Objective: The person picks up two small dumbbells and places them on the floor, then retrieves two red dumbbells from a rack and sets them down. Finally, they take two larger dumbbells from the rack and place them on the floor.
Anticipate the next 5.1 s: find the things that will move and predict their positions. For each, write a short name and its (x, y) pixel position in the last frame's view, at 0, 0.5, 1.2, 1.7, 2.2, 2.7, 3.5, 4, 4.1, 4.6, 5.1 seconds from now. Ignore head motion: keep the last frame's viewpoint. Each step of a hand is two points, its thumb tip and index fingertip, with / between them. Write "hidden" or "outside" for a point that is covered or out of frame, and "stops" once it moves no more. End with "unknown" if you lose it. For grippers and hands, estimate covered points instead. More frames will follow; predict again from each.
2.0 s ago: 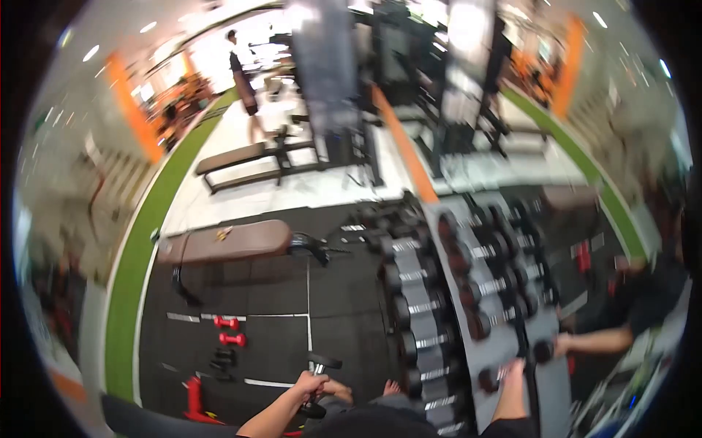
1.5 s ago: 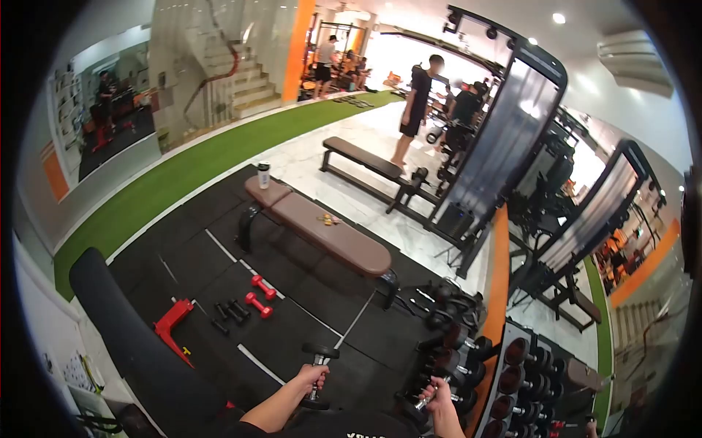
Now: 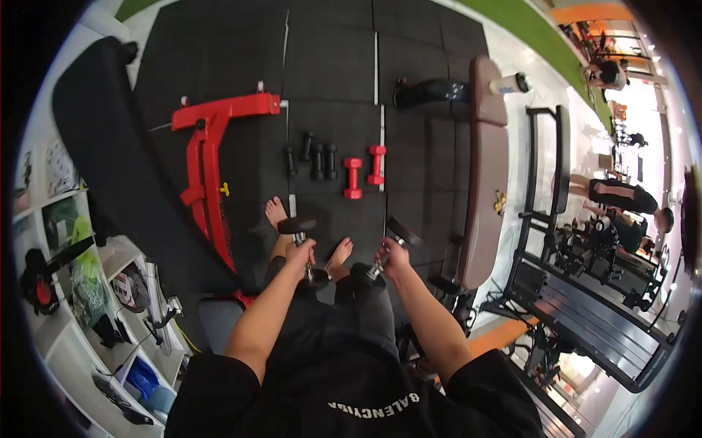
small black dumbbell with chrome handle: (305, 254) (303, 209) stops
small black dumbbell with chrome handle: (385, 258) (333, 206) stops
left hand: (314, 242)/(311, 247) (309, 203)/(307, 204) (300, 218)/(303, 215) (280, 209)/(287, 207) (420, 342)/(416, 339) (451, 374)/(446, 373) (447, 401)/(441, 402) (418, 424)/(412, 421) (411, 429)/(405, 426) (407, 432)/(402, 431) (412, 436)/(408, 436)
right hand: (382, 239)/(384, 242) (328, 200)/(329, 202) (348, 216)/(353, 211) (419, 259)/(429, 249) (430, 352)/(433, 341) (417, 409)/(417, 405) (392, 436)/(393, 432) outside outside outside outside

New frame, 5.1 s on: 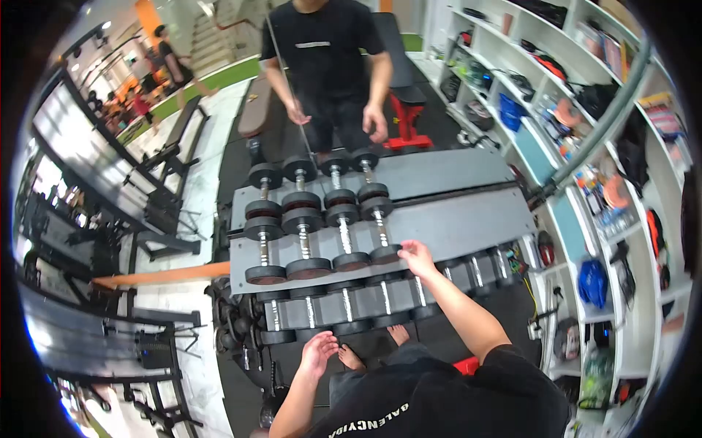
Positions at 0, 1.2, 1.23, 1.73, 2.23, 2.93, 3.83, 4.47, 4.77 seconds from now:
medium black dumbbell with chrome handle: (346, 237) (341, 232) (342, 231) (367, 316) outside outside outside outside outside
medium black dumbbell with chrome handle: (381, 230) (387, 226) (385, 223) (389, 229) (375, 355) outside outside outside outside
left hand: (324, 337)/(331, 334) (350, 231)/(351, 238) (349, 232)/(351, 237) (376, 306)/(376, 318) outside outside outside outside outside
right hand: (400, 252)/(402, 245) (375, 221)/(383, 223) (376, 221)/(384, 223) (377, 221)/(385, 223) (371, 294)/(377, 297) outside outside outside outside

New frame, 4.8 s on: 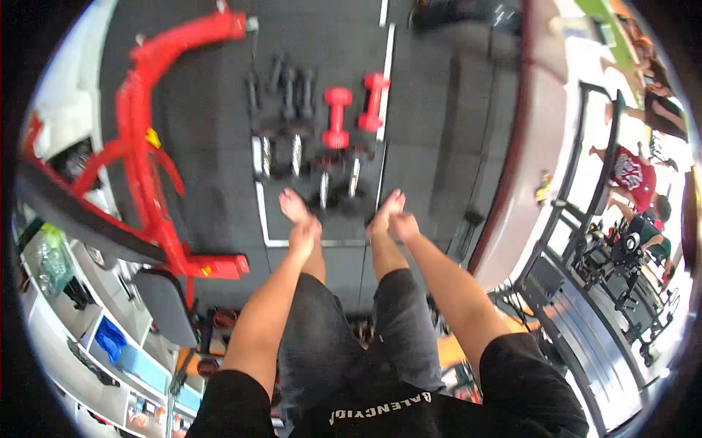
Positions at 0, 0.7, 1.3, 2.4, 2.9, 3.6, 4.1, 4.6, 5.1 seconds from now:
left hand: (313, 222)/(314, 226) (239, 396)/(248, 385) outside outside outside/(370, 437) (411, 426)/(404, 426) (404, 436)/(399, 433) outside (385, 423)/(387, 422)
right hand: (394, 209)/(392, 214) (343, 405)/(325, 387) outside outside outside outside (370, 429)/(369, 427) stops

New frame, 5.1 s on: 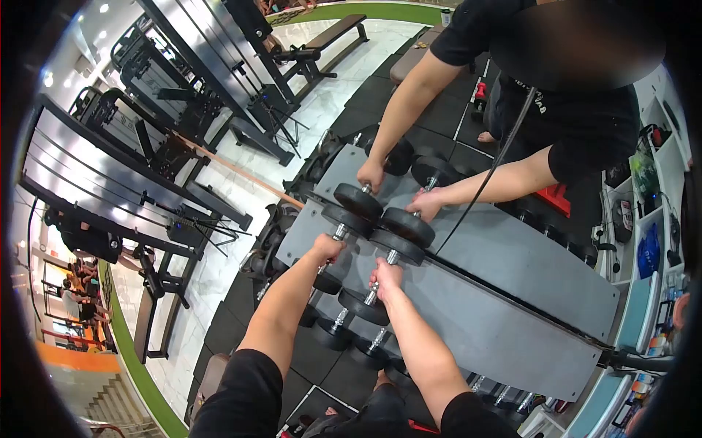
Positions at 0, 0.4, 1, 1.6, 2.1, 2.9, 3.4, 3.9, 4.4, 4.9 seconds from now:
large black 7.5 kg dumbbell: (332, 247) (288, 341) outside outside outside (322, 404) stops
large black 7.5 kg dumbbell: (381, 278) (381, 278) (360, 303) (231, 408) (250, 414) (297, 388) (292, 392) stops
left hand: (344, 245)/(339, 251) (296, 333)/(295, 337) outside outside outside (319, 403)/(320, 403) (313, 421)/(314, 418) outside outside outside
right hand: (377, 260)/(378, 266) (377, 260)/(377, 265) (335, 287)/(340, 290) (225, 407)/(224, 405) (251, 416)/(249, 415) (297, 394)/(296, 389) (291, 409)/(292, 405) outside outside (243, 437)/outside

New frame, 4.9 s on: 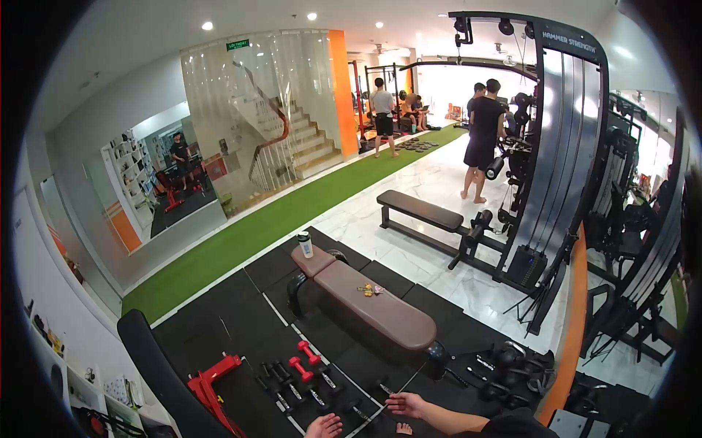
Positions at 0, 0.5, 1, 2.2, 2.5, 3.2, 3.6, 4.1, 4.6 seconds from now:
left hand: (324, 417)/(333, 415) outside outside (193, 360)/(201, 359) (195, 347)/(201, 348) (216, 354)/(225, 359) (216, 381)/(226, 387) (258, 402)/(266, 410) (276, 417)/(283, 424)
right hand: (395, 395)/(389, 398) (332, 420)/(329, 422) (296, 408)/(295, 410) (268, 359)/(266, 362) (259, 364)/(257, 365) (277, 397)/(272, 395) (301, 427)/(294, 425) outside outside

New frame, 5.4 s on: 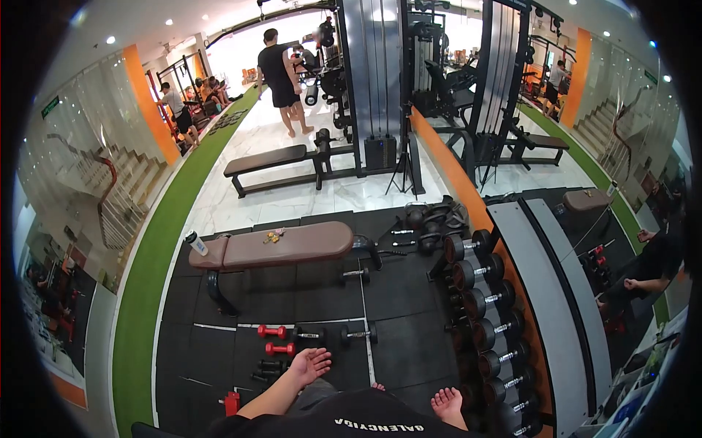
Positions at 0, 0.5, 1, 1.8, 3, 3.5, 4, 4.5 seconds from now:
left hand: (314, 351)/(324, 351) (305, 355)/(316, 355) (293, 328)/(303, 326) (277, 309)/(286, 305) (314, 236)/(321, 232) (326, 304)/(325, 294) (340, 355)/(334, 345) (342, 349)/(334, 340)
right hand: (453, 387)/(447, 389) (432, 361)/(426, 363) (398, 323)/(392, 327) (371, 281)/(366, 286) (371, 196)/(369, 200) (329, 210)/(329, 216) (318, 227)/(320, 233) (294, 248)/(298, 253)

